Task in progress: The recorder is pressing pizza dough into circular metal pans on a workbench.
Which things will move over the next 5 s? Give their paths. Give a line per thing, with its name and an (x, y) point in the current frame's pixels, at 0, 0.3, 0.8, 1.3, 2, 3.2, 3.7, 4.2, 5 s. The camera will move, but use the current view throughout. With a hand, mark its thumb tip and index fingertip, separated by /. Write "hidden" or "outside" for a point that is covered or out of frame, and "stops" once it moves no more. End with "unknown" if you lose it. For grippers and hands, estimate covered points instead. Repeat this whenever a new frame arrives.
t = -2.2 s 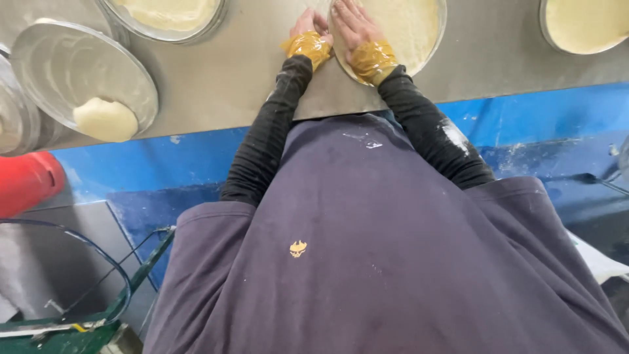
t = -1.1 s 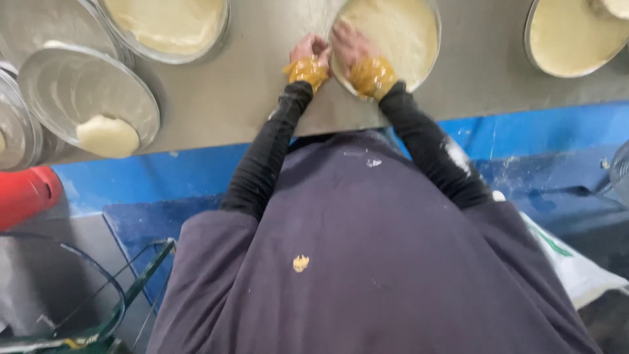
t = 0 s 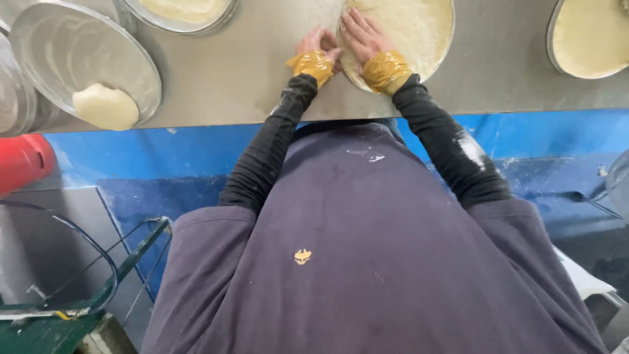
round metal pan with pizza dough: (396, 32) (392, 33) (390, 37) (387, 27) (387, 30) (411, 25) (417, 23) (406, 25) (402, 19)
right hand: (356, 56)/(341, 22) (360, 67)/(339, 44) (356, 51)/(340, 28) (359, 77)/(334, 47) (351, 34)/outside (458, 48)/(470, 21) (463, 41)/(467, 24) (454, 43)/(458, 31) (445, 37)/(448, 30)

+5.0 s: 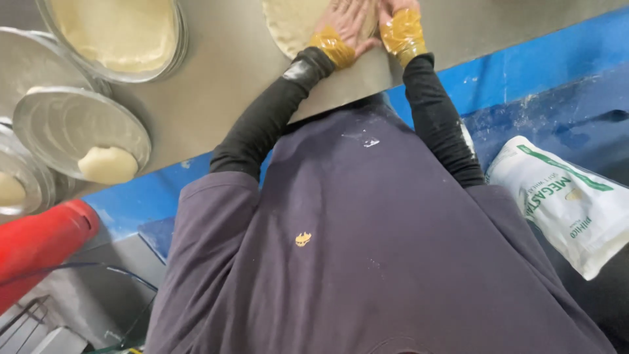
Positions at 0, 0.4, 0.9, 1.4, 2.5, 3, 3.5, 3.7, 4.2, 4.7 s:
round metal pan with pizza dough: (320, 8) (329, 10) (323, 19) (328, 29) outside outside hidden hidden hidden hidden
round metal pan with pizza dough: (111, 27) (111, 27) (111, 27) (111, 27) (111, 27) (111, 27) (125, 50) (137, 54) (284, 97) (269, 118)
left hand: (379, 47)/outside (371, 18)/outside (272, 44)/(267, 34) (280, 50)/(274, 34) (241, 76)/(235, 68) (215, 82)/(211, 79) (188, 31)/(173, 28) (194, 29)/(186, 23) (306, 127)/(302, 122) (254, 90)/(250, 89)
right hand: (378, 8)/outside (388, 5)/outside (384, 17)/outside (387, 21)/(389, 9) outside outside outside (473, 7)/outside (355, 64)/(355, 53) (279, 157)/(266, 124)

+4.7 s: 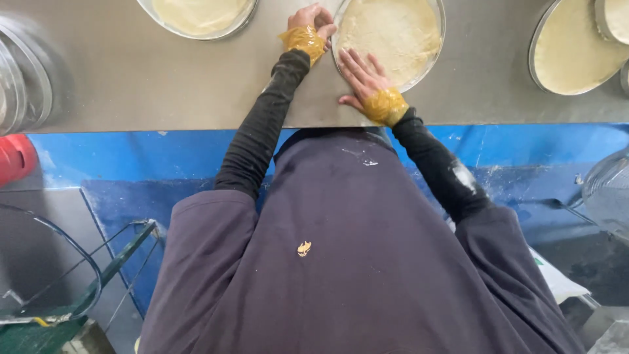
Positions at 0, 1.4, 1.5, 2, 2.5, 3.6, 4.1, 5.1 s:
round metal pan with pizza dough: (388, 34) (381, 18) (378, 25) (381, 22) (384, 21) (377, 31) (374, 30) (375, 18)
left hand: (334, 24)/(330, 21) (326, 40)/(319, 33) (326, 40)/(319, 32) (327, 40)/(321, 34) (327, 46)/(325, 35) (321, 28)/(319, 26) (321, 34)/(313, 26) (321, 42)/(318, 27)
right hand: (341, 102)/(343, 60) (334, 62)/(328, 26) (333, 60)/(327, 25) (333, 50)/(331, 21) (328, 44)/(332, 13) (326, 53)/(331, 24) (327, 57)/(326, 28) (328, 39)/(330, 15)

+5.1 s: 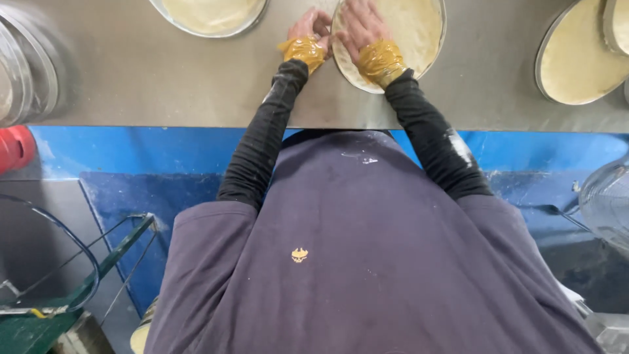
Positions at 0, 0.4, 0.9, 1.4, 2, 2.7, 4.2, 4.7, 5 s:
left hand: (331, 42)/(328, 26) (331, 37)/(327, 25) (329, 45)/(324, 32) (326, 41)/(321, 32) (326, 45)/(320, 36) (331, 50)/(320, 33) (327, 46)/(321, 32) (325, 47)/(316, 30) (324, 43)/(317, 26)
right hand: (338, 41)/(342, 15) (336, 77)/(335, 37) (328, 68)/(334, 23) (328, 71)/(330, 33) (328, 74)/(328, 36) (329, 53)/(331, 19) (330, 31)/(335, 10) (357, 17)/(370, 14) unknown

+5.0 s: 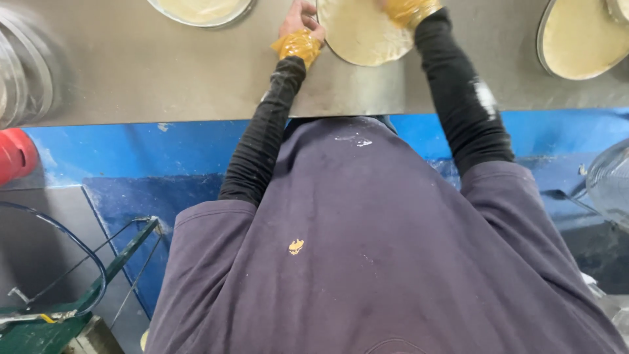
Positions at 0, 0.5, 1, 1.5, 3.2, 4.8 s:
round metal pan with pizza dough: (371, 10) (378, 13) (372, 21) (367, 20) (357, 15) (353, 19)
left hand: (319, 27)/(311, 10) (389, 93)/(399, 43) (384, 94)/(411, 43) (397, 81)/(409, 26) (378, 72)/(386, 17) (401, 39)/(389, 23)

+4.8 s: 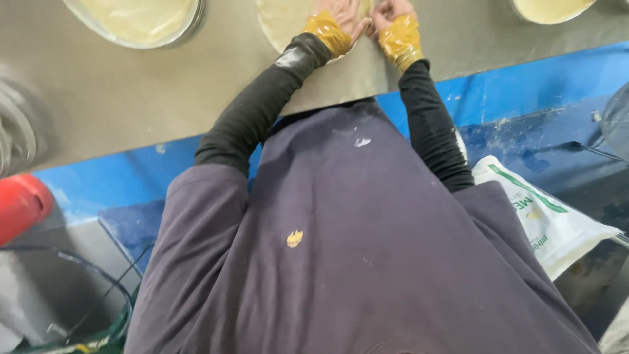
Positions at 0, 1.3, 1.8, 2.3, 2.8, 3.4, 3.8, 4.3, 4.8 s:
round metal pan with pizza dough: (314, 10) (328, 20) (333, 24) (370, 47) (594, 24) outside outside hidden hidden
round metal pan with pizza dough: (132, 8) (132, 8) (132, 8) (132, 8) (132, 8) (132, 8) (132, 8) (275, 29) (603, 109)
right hand: (373, 8)/(376, 12) (382, 14)/(390, 19) (393, 23)/(399, 2) (423, 63)/(429, 47) (599, 64)/(609, 57) outside outside (604, 32)/(620, 19) (470, 51)/(465, 40)

